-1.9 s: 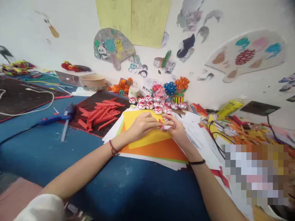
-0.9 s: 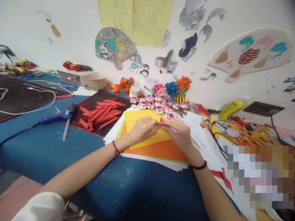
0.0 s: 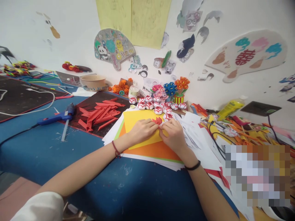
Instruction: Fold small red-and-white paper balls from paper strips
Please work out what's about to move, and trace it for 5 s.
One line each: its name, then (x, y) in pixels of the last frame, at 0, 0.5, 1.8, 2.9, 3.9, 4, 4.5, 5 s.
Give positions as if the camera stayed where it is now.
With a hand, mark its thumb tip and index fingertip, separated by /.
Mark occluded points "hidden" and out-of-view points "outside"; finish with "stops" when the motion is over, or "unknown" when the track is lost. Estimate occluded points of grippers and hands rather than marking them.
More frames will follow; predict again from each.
red-and-white woven paper ball with loose strip ends: (158, 122) (158, 124) (161, 125) (162, 126) (160, 126) stops
left hand: (156, 128)/(155, 129) (157, 132)/(153, 133) (160, 126)/(160, 127) (162, 127)/(160, 126) (160, 122)/(157, 125) (160, 123)/(159, 123) (155, 119)/(150, 121) (155, 121)/(151, 122)
right hand: (161, 128)/(161, 132) (161, 132)/(160, 138) (164, 125)/(164, 127) (166, 126)/(164, 126) (165, 122)/(156, 124) (165, 122)/(161, 121) (164, 121)/(166, 116) (157, 127)/(158, 127)

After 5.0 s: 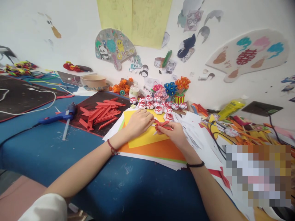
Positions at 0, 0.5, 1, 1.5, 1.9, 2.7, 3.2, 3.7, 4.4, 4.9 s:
red-and-white woven paper ball with loose strip ends: (160, 126) (163, 124) (163, 124) (164, 127) (163, 116) (163, 119) (160, 123) (160, 124) (160, 121) (161, 121)
left hand: (155, 120)/(151, 122) (159, 125)/(154, 129) (160, 126)/(154, 130) (158, 121)/(157, 120) (157, 123)/(152, 127) (158, 122)/(157, 119) (159, 123)/(158, 123) stops
right hand: (158, 126)/(158, 127) (161, 123)/(161, 124) (161, 123)/(162, 124) (163, 125)/(159, 125) (165, 119)/(166, 112) (168, 120)/(166, 112) (162, 124)/(160, 121) (163, 124)/(158, 121) (166, 123)/(160, 123) (165, 123)/(160, 122)

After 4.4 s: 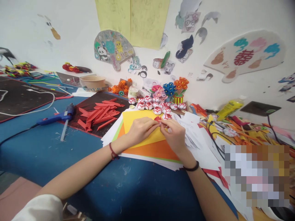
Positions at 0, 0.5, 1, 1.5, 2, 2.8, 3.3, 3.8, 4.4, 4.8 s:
left hand: (158, 126)/(158, 125) (157, 125)/(158, 123) (156, 124)/(157, 123) (156, 124)/(157, 122) (156, 125)/(155, 125) (156, 134)/(154, 134) (157, 127)/(157, 127) (157, 125)/(156, 124) (158, 127)/(156, 128) (157, 126)/(156, 128)
right hand: (164, 124)/(158, 123) (163, 124)/(158, 123) (162, 124)/(158, 123) (162, 124)/(158, 123) (160, 126)/(157, 125) (160, 132)/(160, 136) (158, 128)/(160, 129) (161, 125)/(158, 125) (159, 128)/(159, 130) (158, 126)/(160, 128)

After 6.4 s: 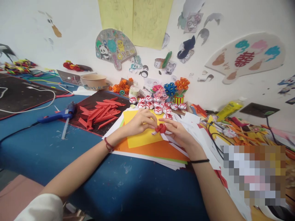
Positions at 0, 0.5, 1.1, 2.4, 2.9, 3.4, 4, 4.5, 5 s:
red-and-white woven paper ball with loose strip ends: (161, 128) (159, 123) (159, 129) (158, 133) (162, 132) (164, 131) (161, 121) stops
left hand: (157, 125)/(158, 130) (153, 118)/(150, 121) (154, 123)/(157, 124) (159, 127)/(161, 126) (160, 129)/(160, 130) (161, 130)/(160, 131) (159, 119)/(155, 119) (160, 120)/(158, 123) (161, 119)/(158, 124)
right hand: (165, 124)/(160, 120) (164, 123)/(163, 117) (161, 125)/(158, 121) (161, 129)/(160, 129) (164, 126)/(168, 129) (166, 126)/(167, 128) (168, 122)/(168, 122) (171, 124)/(165, 127) (173, 124)/(169, 127)

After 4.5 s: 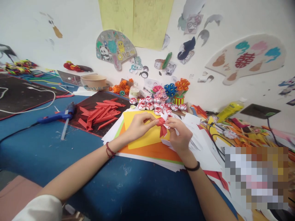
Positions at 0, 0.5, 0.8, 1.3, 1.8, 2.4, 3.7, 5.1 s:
left hand: (160, 121)/(158, 124) (160, 120)/(157, 125) (160, 119)/(152, 129) (164, 131)/(161, 126) (160, 125)/(160, 123) (160, 125)/(159, 123) (157, 125)/(158, 125) (160, 136)/(153, 139)
right hand: (170, 125)/(165, 128) (173, 125)/(169, 128) (170, 123)/(169, 125) (166, 121)/(169, 123) (164, 123)/(167, 124) (163, 125)/(162, 124) (163, 127)/(159, 126) (162, 134)/(159, 141)

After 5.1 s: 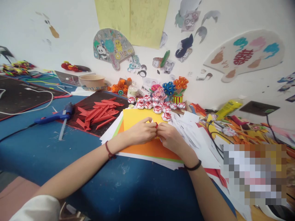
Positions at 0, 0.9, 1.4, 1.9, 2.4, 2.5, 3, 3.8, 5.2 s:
left hand: (158, 135)/(152, 137) (156, 125)/(154, 126) (154, 125)/(152, 127) (153, 130)/(154, 132) (157, 128)/(155, 130) (157, 126)/(155, 128) (157, 125)/(155, 126) (153, 120)/(152, 124) (152, 119)/(155, 118)
right hand: (160, 133)/(157, 140) (158, 126)/(158, 126) (157, 127)/(157, 127) (159, 130)/(156, 133) (158, 126)/(158, 129) (157, 126)/(158, 127) (160, 122)/(160, 122) (158, 127)/(155, 129) (163, 124)/(160, 124)

